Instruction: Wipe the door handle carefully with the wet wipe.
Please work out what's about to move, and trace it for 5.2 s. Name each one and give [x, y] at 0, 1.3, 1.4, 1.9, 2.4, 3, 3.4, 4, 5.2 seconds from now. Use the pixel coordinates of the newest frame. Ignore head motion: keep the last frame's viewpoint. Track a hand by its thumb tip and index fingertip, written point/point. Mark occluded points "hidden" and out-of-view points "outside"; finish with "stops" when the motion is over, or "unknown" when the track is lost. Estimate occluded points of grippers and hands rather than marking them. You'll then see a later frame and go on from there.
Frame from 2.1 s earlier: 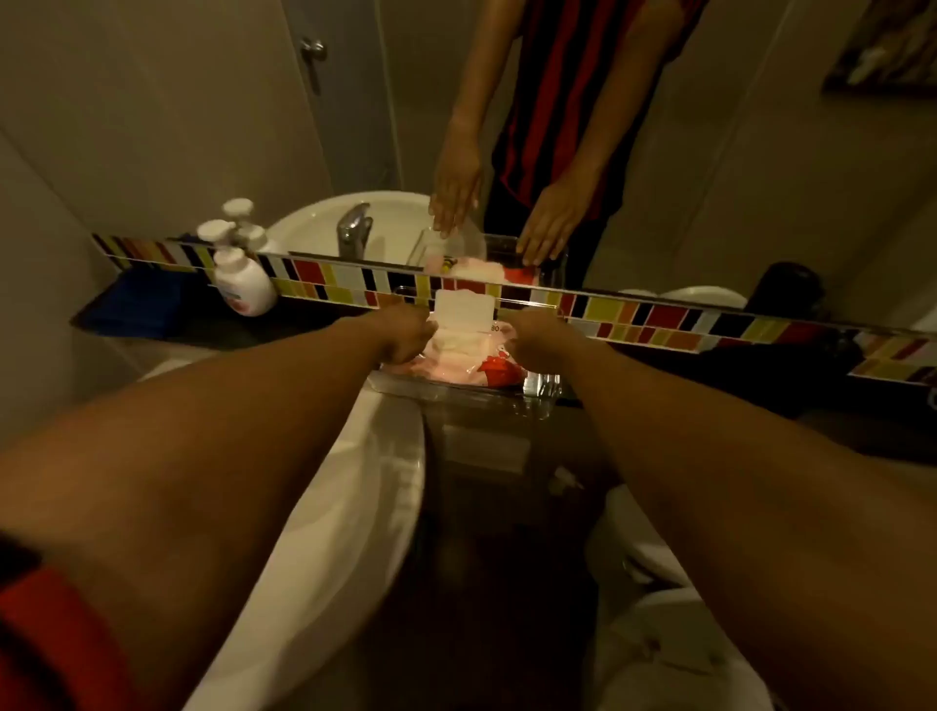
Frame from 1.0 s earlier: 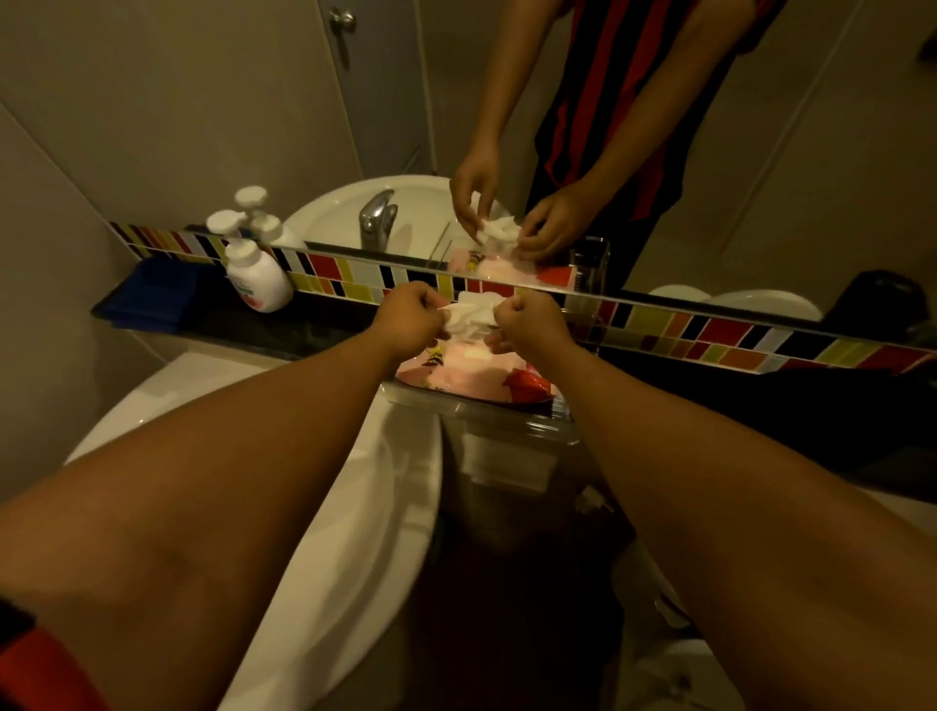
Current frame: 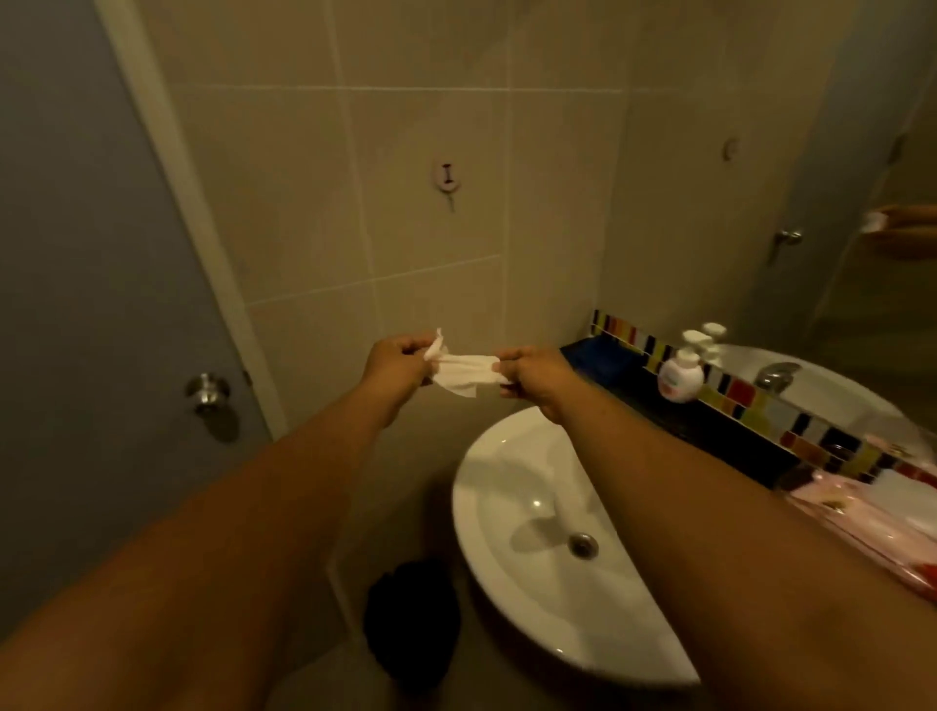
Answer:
white wet wipe: [463, 369] [214, 403] [211, 402] [216, 409] [215, 404] [210, 403] [210, 401] [205, 402] [200, 396]
left hand: [434, 368]/[439, 344] [181, 402]/[177, 400] [178, 402]/[174, 398] [185, 408]/[190, 407] [187, 403]/[198, 393] [201, 408]/[197, 393] [198, 414]/[195, 393] [194, 420]/[195, 398] [144, 329]/[167, 294]
right hand: [496, 371]/[493, 363] [234, 376]/[242, 380] [232, 374]/[235, 380] [233, 391]/[236, 394] [238, 392]/[226, 393] [223, 411]/[225, 399] [213, 413]/[222, 394] [207, 395]/[219, 385] [179, 389]/[223, 385]

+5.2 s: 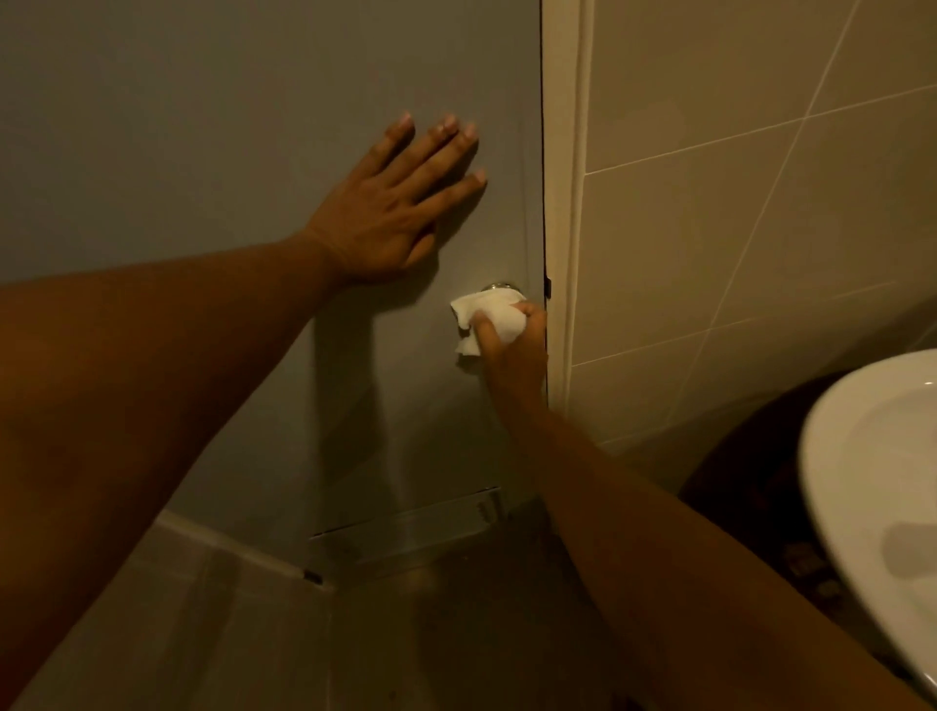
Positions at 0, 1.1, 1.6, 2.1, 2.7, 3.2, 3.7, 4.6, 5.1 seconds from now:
white wet wipe: [489, 317] [486, 314] [490, 319] [497, 315] [488, 320] [492, 317] [487, 321] [509, 325] [501, 321]
left hand: [444, 222]/[478, 159] [447, 226]/[483, 158] [446, 225]/[482, 158] [446, 225]/[481, 159] [448, 225]/[482, 157] [446, 225]/[481, 159] [446, 225]/[480, 159] [493, 332]/[491, 309] [501, 348]/[488, 322]
right hand: [473, 310]/[513, 301] [479, 325]/[495, 302] [480, 340]/[484, 309] [493, 310]/[497, 299] [479, 353]/[479, 317] [479, 324]/[496, 304] [479, 335]/[499, 309] [519, 341]/[525, 313] [507, 336]/[504, 299]

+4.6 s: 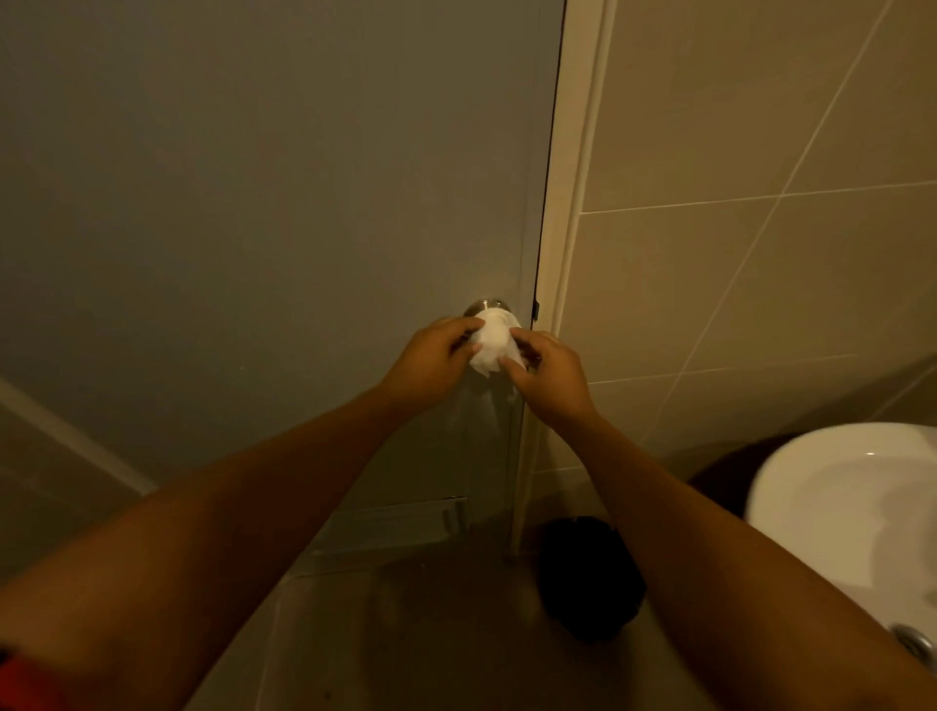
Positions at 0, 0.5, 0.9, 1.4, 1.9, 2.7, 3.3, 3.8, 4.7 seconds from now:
left hand: [479, 343]/[481, 322] [483, 358]/[476, 334] [498, 351]/[496, 322] [487, 352]/[483, 324] [486, 352]/[474, 343] [490, 351]/[487, 323] [490, 355]/[481, 330] [486, 351]/[480, 323] [497, 356]/[497, 321]
right hand: [501, 355]/[511, 330] [491, 348]/[493, 314] [501, 353]/[495, 355] [502, 357]/[499, 359] [500, 347]/[503, 323] [500, 349]/[505, 326] [489, 348]/[492, 321] [498, 348]/[505, 324] [503, 354]/[501, 337]

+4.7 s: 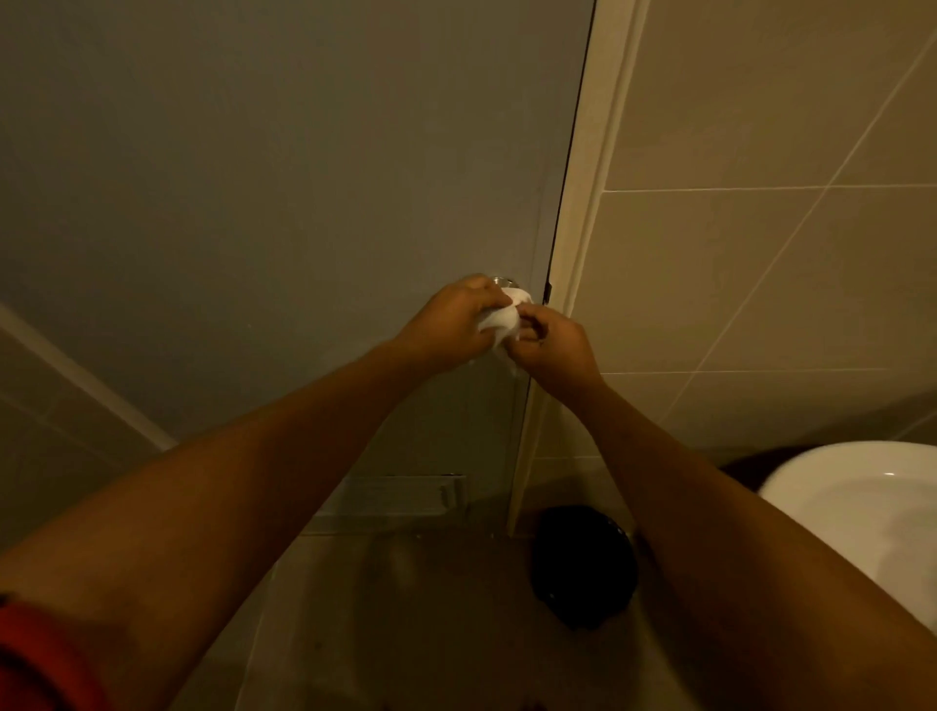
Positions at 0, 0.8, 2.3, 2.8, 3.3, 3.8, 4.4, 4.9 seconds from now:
white wet wipe: [507, 315] [499, 314] [496, 316] [488, 318] [488, 311] [491, 309] [487, 320] [500, 313]
left hand: [502, 337]/[505, 301] [500, 335]/[496, 295] [492, 339]/[476, 312] [455, 276]/[470, 266] [469, 251]/[507, 188] [451, 261]/[507, 187] [453, 257]/[506, 185] [514, 337]/[501, 298]
right hand: [509, 336]/[508, 317] [495, 340]/[507, 316] [503, 336]/[511, 305] [491, 326]/[511, 295] [461, 311]/[506, 293] [471, 306]/[504, 297] [479, 343]/[493, 290] [557, 347]/[556, 304]

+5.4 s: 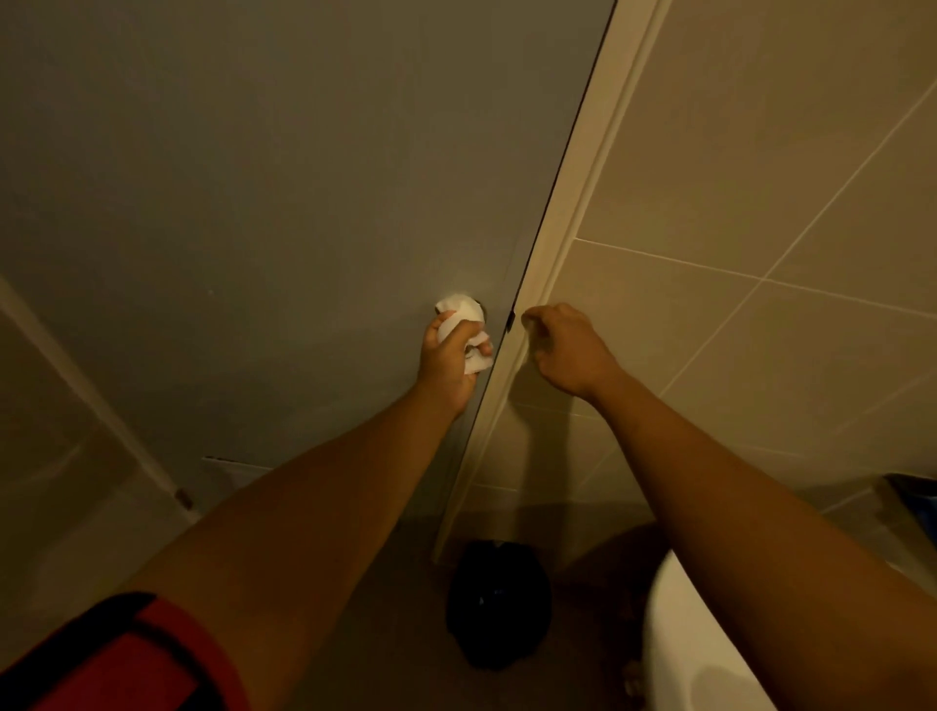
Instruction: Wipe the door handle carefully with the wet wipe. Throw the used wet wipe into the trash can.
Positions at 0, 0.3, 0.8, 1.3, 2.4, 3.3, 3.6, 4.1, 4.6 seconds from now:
white wet wipe: [463, 325] [468, 324] [463, 330] [465, 331] [462, 338] [556, 487] [557, 519] [523, 564] [508, 585]
left hand: [481, 329]/[466, 311] [485, 343]/[468, 317] [458, 334]/[457, 295] [461, 348]/[459, 310] [444, 348]/[442, 336] [536, 481]/[532, 470] [549, 500]/[549, 498] [521, 543]/[520, 543] [493, 569]/[491, 567]
right hand: [542, 348]/[528, 315] [549, 350]/[530, 323] [491, 341]/[483, 342] [471, 354]/[480, 332] [490, 357]/[485, 352] [594, 512]/[592, 527] [590, 537]/[584, 545] [543, 578]/[543, 580] [518, 595]/[524, 603]

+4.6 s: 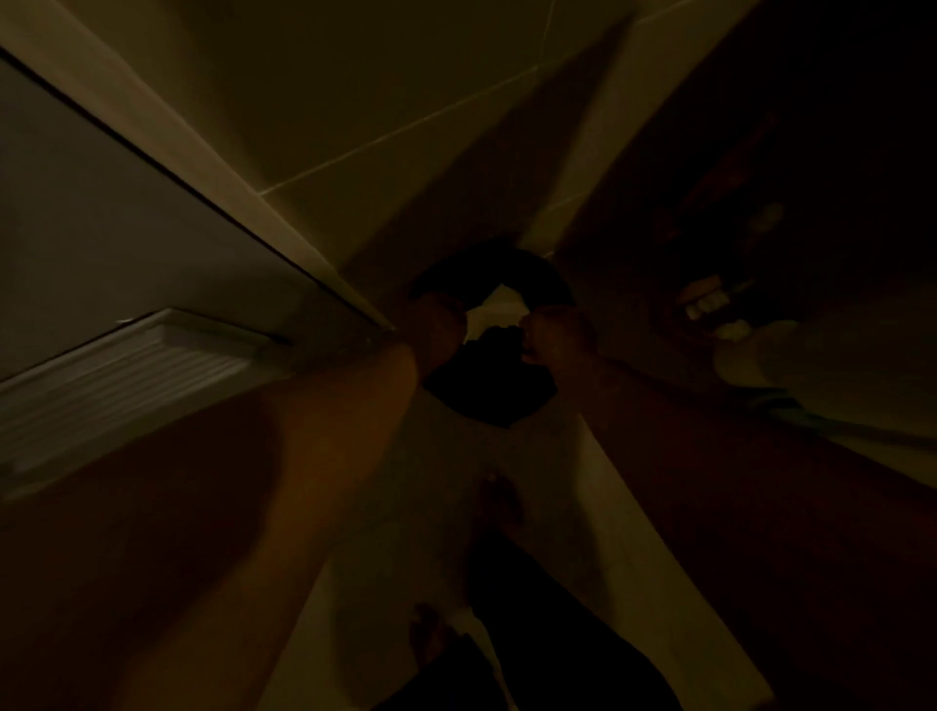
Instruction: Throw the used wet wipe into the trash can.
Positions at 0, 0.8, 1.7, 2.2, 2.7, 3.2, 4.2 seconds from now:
white wet wipe: [496, 311] [490, 342] [490, 342] hidden hidden hidden hidden

